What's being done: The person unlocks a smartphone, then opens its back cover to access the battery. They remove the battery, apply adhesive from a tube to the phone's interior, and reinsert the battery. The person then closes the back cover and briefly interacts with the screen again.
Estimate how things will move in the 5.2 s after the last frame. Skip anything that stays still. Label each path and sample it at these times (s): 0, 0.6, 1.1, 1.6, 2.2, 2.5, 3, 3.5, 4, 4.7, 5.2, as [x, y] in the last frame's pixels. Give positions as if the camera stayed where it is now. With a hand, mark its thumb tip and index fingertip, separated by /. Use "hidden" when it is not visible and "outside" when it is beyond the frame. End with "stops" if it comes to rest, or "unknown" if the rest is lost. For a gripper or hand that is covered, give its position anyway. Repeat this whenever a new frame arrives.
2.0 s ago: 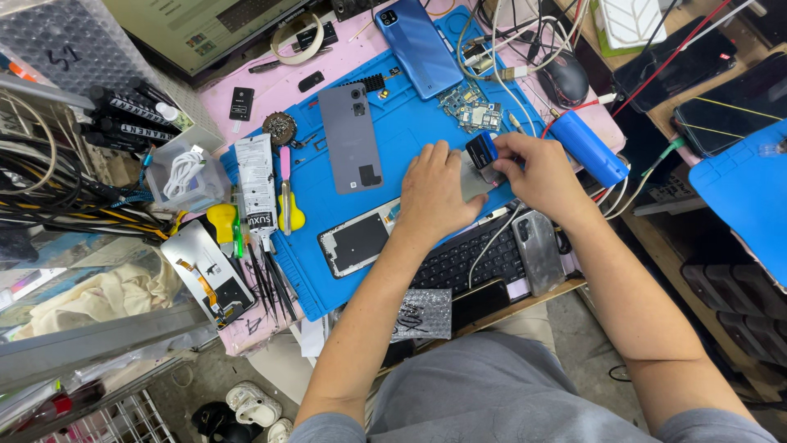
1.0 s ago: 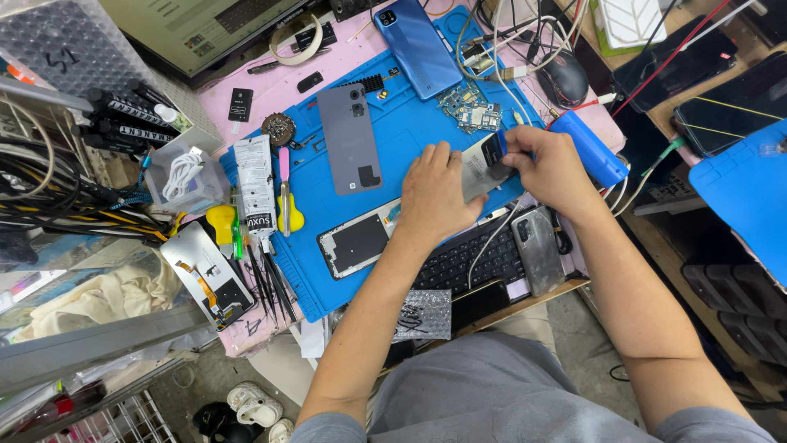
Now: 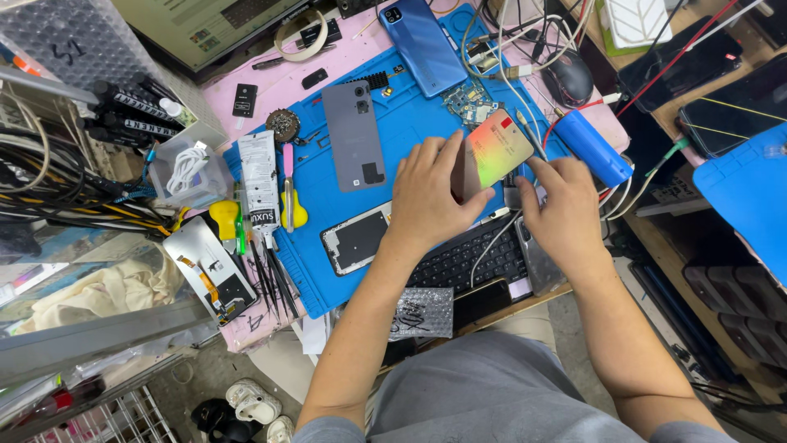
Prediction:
phone screen panel with silver back: [489, 153] [363, 211] [346, 228] [350, 226] [358, 220] [358, 221] [369, 207] [379, 204] [378, 209] [365, 228] [358, 239]
opened phone body: [374, 234] [374, 234] [374, 234] [374, 234] [374, 234] [374, 234] [374, 234] [352, 250] [355, 249] [362, 263] [360, 263]
small black and blue stamp: [533, 162] [506, 170] stops
left hand: [491, 197]/[459, 132] [394, 243]/[355, 174] [348, 267]/[335, 255] [338, 289]/[332, 274] [348, 256]/[338, 263] [344, 255]/[338, 267] [324, 276]/[309, 249] [358, 284]/[345, 221] [358, 283]/[345, 220] [363, 280]/[327, 205] [361, 287]/[349, 233]
right hand: [521, 187]/[529, 164] [396, 261]/[396, 157] [387, 257]/[377, 189] [387, 255]/[378, 190] [386, 254]/[384, 187] [381, 251]/[387, 189] [385, 250]/[392, 183] [401, 251]/[395, 183] [400, 253]/[392, 186] [396, 256]/[386, 193] [392, 261]/[381, 199]

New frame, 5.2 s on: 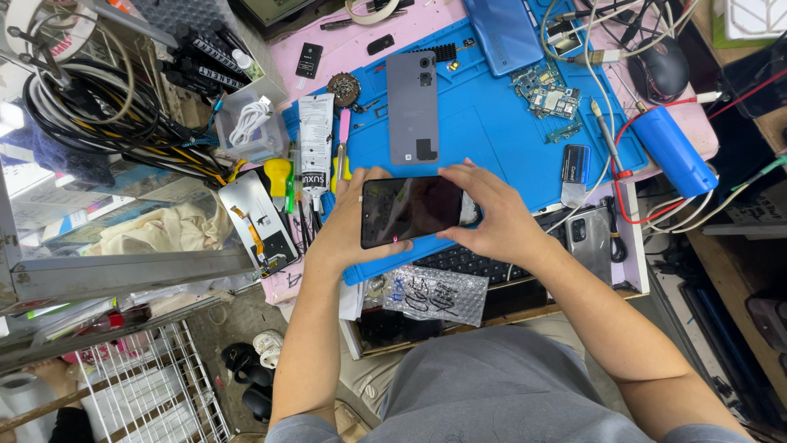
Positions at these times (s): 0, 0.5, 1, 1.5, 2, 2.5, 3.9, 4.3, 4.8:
phone screen panel with silver back: [412, 209] [418, 203] [454, 171] [528, 142] [556, 142] [558, 144] [560, 145] [580, 139] [580, 149]
opened phone body: [422, 232] [422, 231] [436, 206] stops
red protective film: hidden hidden hidden [494, 177] [517, 180] [518, 183] [518, 184] [540, 170] [526, 178]
tiny red sticker: hidden hidden hidden [533, 107] [564, 110] [565, 113] [563, 113] [591, 107] [592, 126]
left hand: [407, 258]/[403, 202] [410, 253]/[401, 176] [470, 227]/[432, 117] [517, 197]/[512, 95] [534, 199]/[535, 94] [532, 203]/[537, 97] [532, 202]/[535, 95] [543, 195]/[548, 92] [545, 198]/[563, 106]
right hand: [443, 237]/[444, 171] [446, 234]/[449, 167] [461, 225]/[470, 155] [539, 207]/[537, 169] [557, 185]/[561, 180] [559, 182]/[569, 178] [583, 171]/[591, 169] [639, 141]/[641, 131] [637, 146]/[643, 142]

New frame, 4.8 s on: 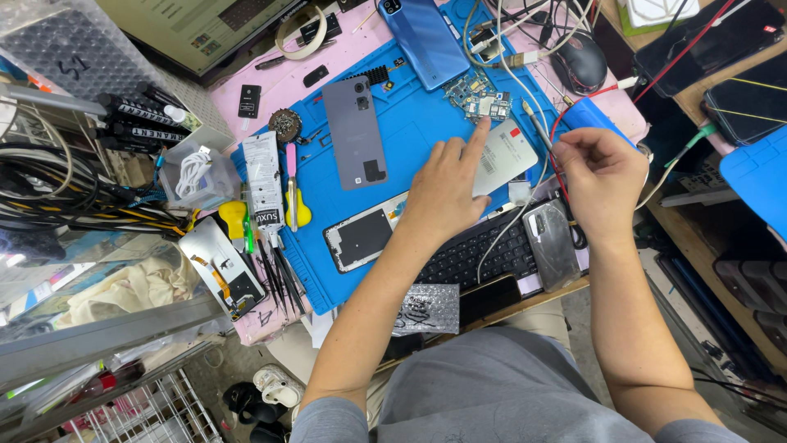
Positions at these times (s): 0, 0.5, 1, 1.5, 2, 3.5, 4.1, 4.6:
phone screen panel with silver back: [494, 160] [493, 164] [449, 198] [449, 198] [449, 198] [484, 168] stops
red protective film: [444, 195] [436, 202] [428, 209] stops
left hand: [486, 205]/[483, 117] [497, 204]/[487, 139] [514, 249]/[520, 238] [498, 275]/[505, 259] [508, 286]/[503, 278] [492, 195]/[466, 155] stops
right hand: [560, 144]/[564, 140] [538, 164]/[551, 147] [535, 240]/[543, 217] [519, 261]/[526, 237] [520, 270]/[527, 253] [523, 152]/[515, 142] [516, 147]/[499, 132] [540, 172]/[529, 147]

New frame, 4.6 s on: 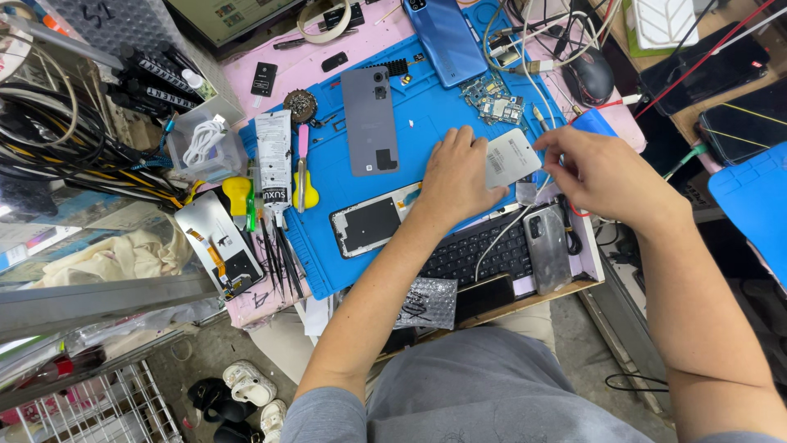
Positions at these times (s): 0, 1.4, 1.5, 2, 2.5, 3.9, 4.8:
phone screen panel with silver back: [498, 164] [487, 166] [486, 166] [486, 166] [488, 166] [472, 181] [472, 181]
red protective film: [449, 194] [449, 194] [449, 194] [456, 191] [457, 194] [457, 119] [419, 126]
left hand: [504, 195]/[482, 155] [465, 218]/[447, 178] [463, 217]/[445, 179] [463, 220]/[443, 182] [460, 214]/[444, 184] [401, 172]/[393, 138] [404, 175]/[403, 156]
right hand: [552, 172]/[543, 147] [479, 208]/[480, 196] [478, 208]/[480, 199] [479, 208]/[479, 201] [476, 197]/[482, 198] [462, 114]/[467, 103] [448, 122]/[455, 113]

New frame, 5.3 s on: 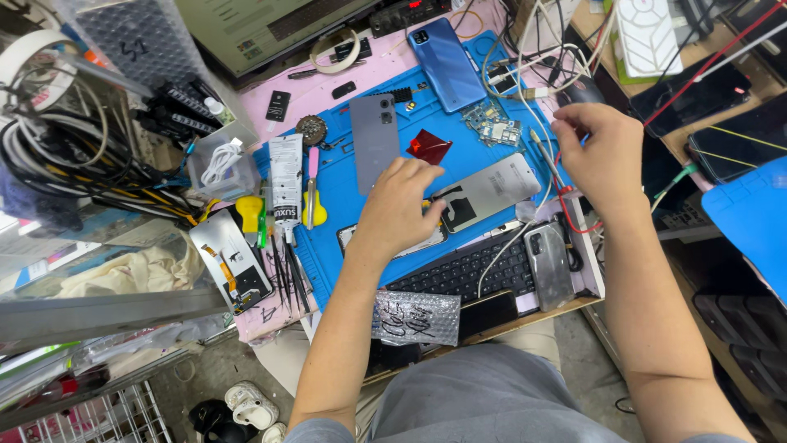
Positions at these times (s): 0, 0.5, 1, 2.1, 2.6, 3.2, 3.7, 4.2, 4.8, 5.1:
phone screen panel with silver back: [487, 192] [512, 181] [513, 175] [386, 234] [383, 240] [375, 244] [372, 246] [371, 226] [397, 242] [399, 231]
opened phone body: [416, 240] [416, 240] [416, 240] [389, 241] [386, 245] [379, 246] [376, 247] [374, 226] [401, 243] [402, 231]
left hand: [442, 206]/[440, 176] [505, 225]/[502, 159] [501, 211]/[500, 136] [381, 274]/[348, 190] [368, 280]/[349, 223] [366, 284]/[351, 228] [367, 284]/[353, 227] [357, 260]/[354, 195] [348, 246]/[383, 199] [348, 215]/[397, 180]
right hand: [558, 122]/[559, 114] [566, 156]/[568, 143] [574, 159]/[576, 155] [442, 254]/[413, 199] [439, 258]/[410, 205] [418, 279]/[386, 210] [411, 271]/[381, 216] [407, 267]/[384, 193] [431, 202]/[392, 234] [434, 198]/[389, 227]

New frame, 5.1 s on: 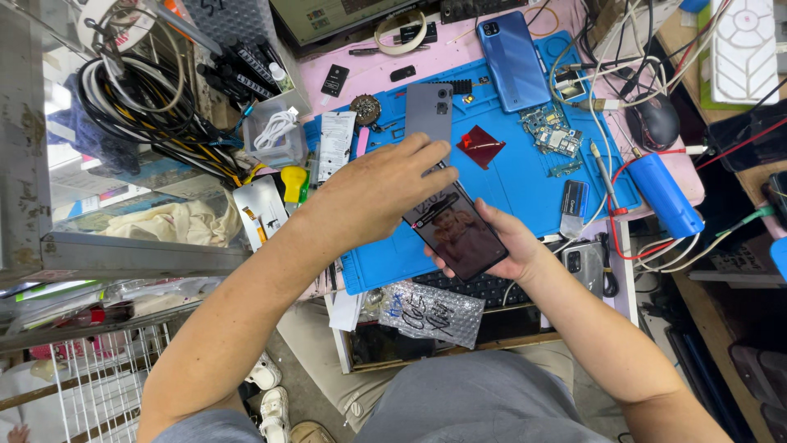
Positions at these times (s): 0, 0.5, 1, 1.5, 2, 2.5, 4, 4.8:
phone screen panel with silver back: [454, 226] [488, 171] [484, 175] [485, 179] [485, 182] [468, 206] [420, 231] [507, 199]
opened phone body: [454, 226] [488, 169] [484, 172] [485, 176] [486, 179] [471, 204] [420, 232] [424, 233]
left hand: [395, 200]/[452, 173] [492, 259]/[489, 230] [488, 262]/[491, 226] [487, 262]/[482, 229] [479, 240]/[465, 174] [419, 216]/[456, 143] [392, 269]/[384, 207] [435, 216]/[440, 206]
right hand: [483, 197]/[429, 218] [531, 164]/[475, 162] [528, 170]/[471, 169] [528, 175]/[467, 173] [529, 177]/[472, 171] [508, 188]/[446, 204] [443, 268]/[428, 200] [472, 251]/[473, 190]

